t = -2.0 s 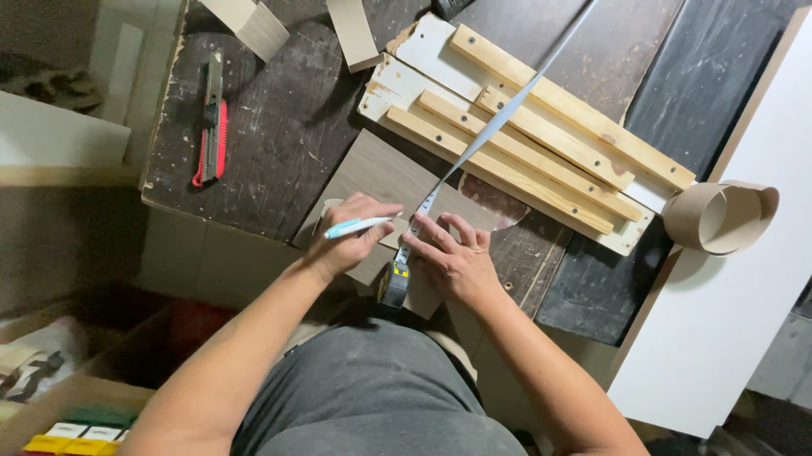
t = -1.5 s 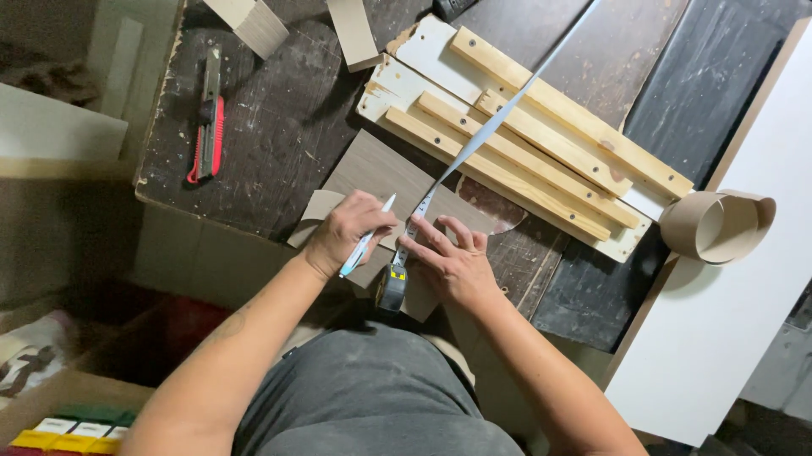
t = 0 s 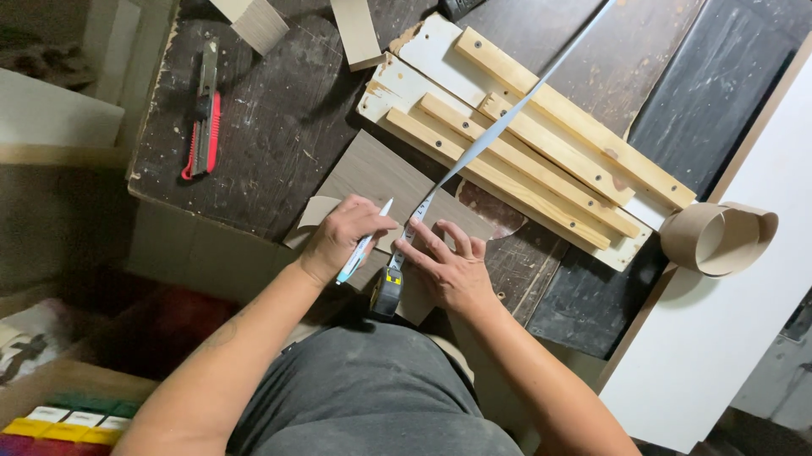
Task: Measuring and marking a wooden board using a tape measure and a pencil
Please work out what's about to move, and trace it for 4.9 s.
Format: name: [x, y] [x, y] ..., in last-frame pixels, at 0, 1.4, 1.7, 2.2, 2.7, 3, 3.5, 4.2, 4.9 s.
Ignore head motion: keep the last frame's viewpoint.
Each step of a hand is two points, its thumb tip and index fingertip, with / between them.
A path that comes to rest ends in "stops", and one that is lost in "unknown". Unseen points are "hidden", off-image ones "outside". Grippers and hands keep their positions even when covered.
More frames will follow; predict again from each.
white and light blue pen: [364, 242] [362, 241] [362, 242] [357, 242] [386, 309] [356, 287] [219, 205] [244, 189] [233, 184]
black and yellow tape measure: [387, 291] [384, 291] [384, 292] [385, 291] [394, 287] [375, 290] [274, 219] [273, 171] [261, 172]
beige edge banding strip: [387, 241] [330, 214] [330, 215] [329, 216] [408, 250] [407, 222] [385, 211] [389, 214] [381, 224]
left hand: [391, 228]/[399, 229] [392, 244]/[394, 243] [393, 244]/[395, 244] [396, 244]/[396, 243] [399, 304]/[389, 280] [374, 299]/[380, 267] [265, 218]/[269, 195] [260, 187]/[259, 178] [260, 198]/[250, 166]
right hand: [415, 264]/[399, 243] [434, 268]/[395, 251] [433, 269]/[395, 253] [427, 267]/[394, 252] [427, 271]/[425, 267] [427, 264]/[438, 231] [417, 265]/[404, 238] [399, 265]/[382, 235] [342, 263]/[358, 221]

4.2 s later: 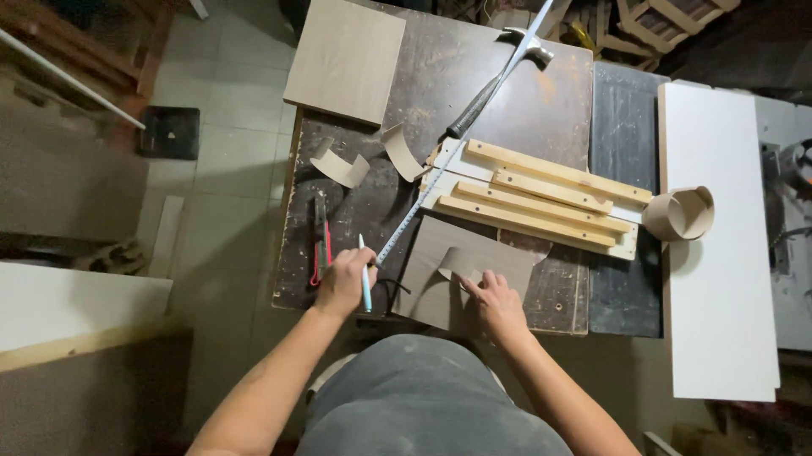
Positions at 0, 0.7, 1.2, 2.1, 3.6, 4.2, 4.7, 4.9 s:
white and light blue pen: [364, 274] [364, 269] [404, 285] [403, 319] [412, 363] [419, 377] [408, 376] [406, 373]
black and yellow tape measure: [368, 262] [365, 262] [352, 257] stops
square wood-grain board: [459, 281] [459, 281] [459, 281] [459, 281] [526, 363] [500, 328] [491, 331] [490, 329]
beige edge banding strip: [462, 265] [460, 272] [485, 274] [524, 277] [496, 265] [488, 265] stops
left hand: [374, 269]/[374, 262] [384, 272]/[372, 253] [425, 290]/[411, 272] [431, 311]/[394, 306] [446, 346]/[449, 345] [439, 349]/[436, 348] [428, 350]/[422, 347] [426, 348]/[417, 345]
right hand: [482, 298]/[461, 281] [440, 310]/[443, 275] [459, 313]/[464, 273] [503, 328]/[506, 282] [504, 296]/[505, 280] [520, 299]/[519, 283] [543, 274]/[537, 269] [554, 267]/[540, 265]

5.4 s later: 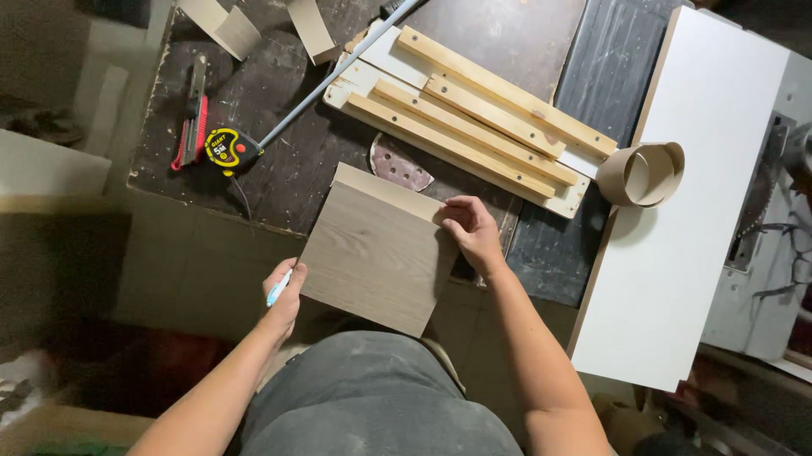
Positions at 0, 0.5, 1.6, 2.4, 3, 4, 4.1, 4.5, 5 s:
white and light blue pen: [279, 286] [274, 281] [271, 286] [279, 224] [316, 199] [317, 195] stops
square wood-grain board: [378, 258] [369, 253] [366, 246] [367, 248] [367, 249] [369, 246] [368, 244] [370, 241] [377, 235]
beige edge banding strip: [390, 193] [383, 186] [379, 179] [375, 181] [377, 185] [378, 183] [379, 182] [383, 181] [389, 180]
left hand: [304, 261]/[306, 261] [301, 256]/[307, 257] [300, 256]/[301, 254] [309, 227]/[291, 201] [339, 206]/[325, 174] [339, 203]/[331, 171] stops
right hand: [443, 220]/[448, 201] [427, 222]/[434, 205] [419, 216]/[424, 205] [416, 215]/[426, 207] [418, 217]/[427, 212] [421, 215]/[428, 209] [422, 213]/[429, 208] [438, 215]/[438, 203] [451, 219]/[454, 199]

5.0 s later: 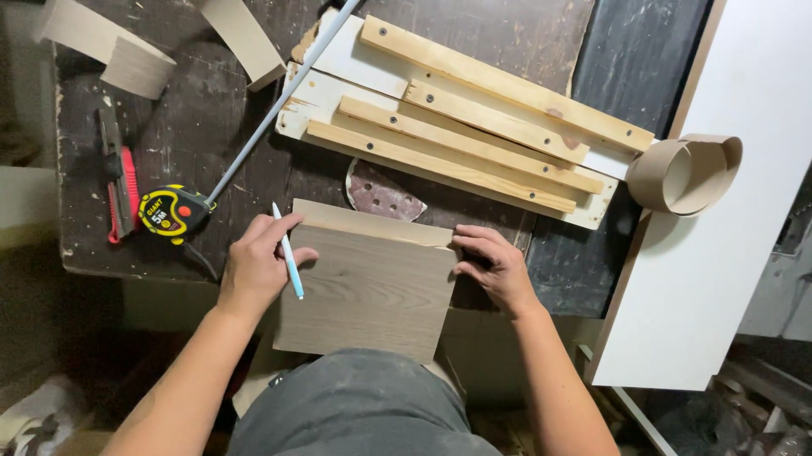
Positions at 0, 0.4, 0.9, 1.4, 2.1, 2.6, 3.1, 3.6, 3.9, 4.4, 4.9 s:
left hand: [317, 252]/[300, 220] [316, 250]/[299, 217] [315, 248]/[290, 216] [313, 245]/[288, 218] [310, 243]/[286, 210] [314, 243]/[292, 214] stops
right hand: [451, 265]/[454, 239] [450, 259]/[453, 243] [449, 263]/[451, 246] [447, 261]/[451, 245] [448, 260]/[452, 245] [447, 260]/[452, 246] [448, 258]/[452, 244] [452, 254]/[458, 239] [452, 253]/[460, 238] [451, 253]/[457, 242] [453, 255]/[472, 228]

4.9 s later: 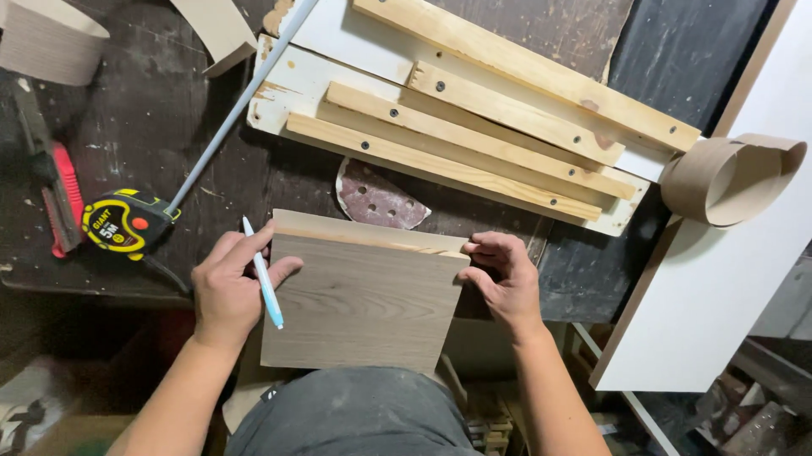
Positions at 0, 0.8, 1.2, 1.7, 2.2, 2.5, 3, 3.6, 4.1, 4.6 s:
white and light blue pen: [263, 272] [263, 272] [278, 296] [449, 246] [436, 247] [357, 239] [220, 226] [269, 268] [256, 258] [283, 266]
square wood-grain board: [363, 305] [363, 303] [362, 309] [362, 309] [362, 309] [362, 309] [362, 309] [362, 309] [406, 317] [600, 193]
beige edge banding strip: [370, 232] [373, 245] [373, 245] [373, 245] [373, 245] [373, 245] [373, 245] [373, 245] [367, 253] [270, 242]
left hand: [299, 256]/[272, 224] [299, 261]/[274, 227] [335, 259]/[351, 247] [463, 259]/[461, 255] [446, 259]/[439, 255] [377, 252]/[365, 249] [239, 242]/[248, 237] [289, 286]/[285, 263] [283, 267]/[279, 237] [297, 266]/[274, 274]
right hand: [458, 269]/[480, 238] [377, 331]/[379, 273] [380, 327]/[376, 271] [395, 313]/[384, 293] [394, 315]/[381, 287] [381, 326]/[376, 272] [371, 331]/[374, 272] [429, 354]/[448, 344] [476, 363]/[472, 341] [619, 288]/[616, 272]

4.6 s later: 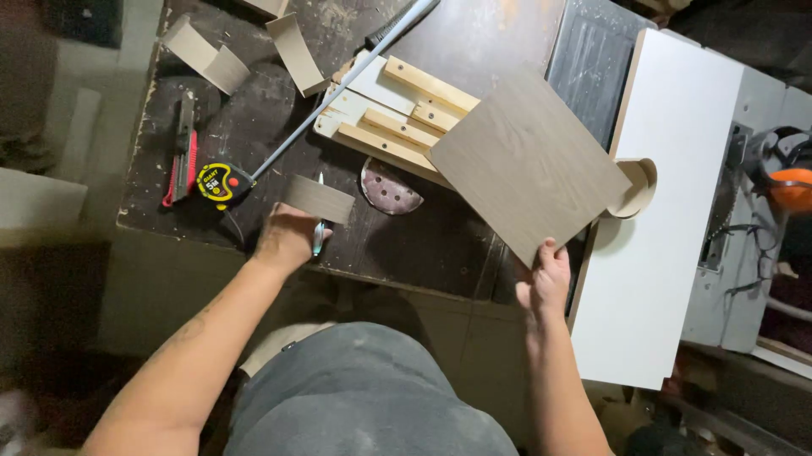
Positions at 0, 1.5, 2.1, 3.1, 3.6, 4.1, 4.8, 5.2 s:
white and light blue pen: [318, 232] [329, 221] [356, 241] [359, 252] [262, 160] [218, 52] [245, 60] [263, 115]
square wood-grain board: [528, 167] [503, 149] stops
beige edge banding strip: [320, 199] [406, 225] [450, 252] [486, 278] [388, 190] [305, 32] [339, 91] [339, 91]
left hand: [329, 232]/[311, 238] [340, 220]/[337, 226] [389, 230]/[384, 235] [388, 241]/[384, 244] [284, 150]/[283, 158] [246, 50]/[259, 64] [287, 65]/[258, 37] [304, 116]/[278, 95]
right hand: [550, 236]/[549, 229] [401, 238]/[409, 209] [498, 247]/[478, 219] [512, 274]/[489, 274] [498, 279]/[480, 271] [457, 293]/[450, 289] [471, 302]/[469, 295] [601, 245]/[601, 248]

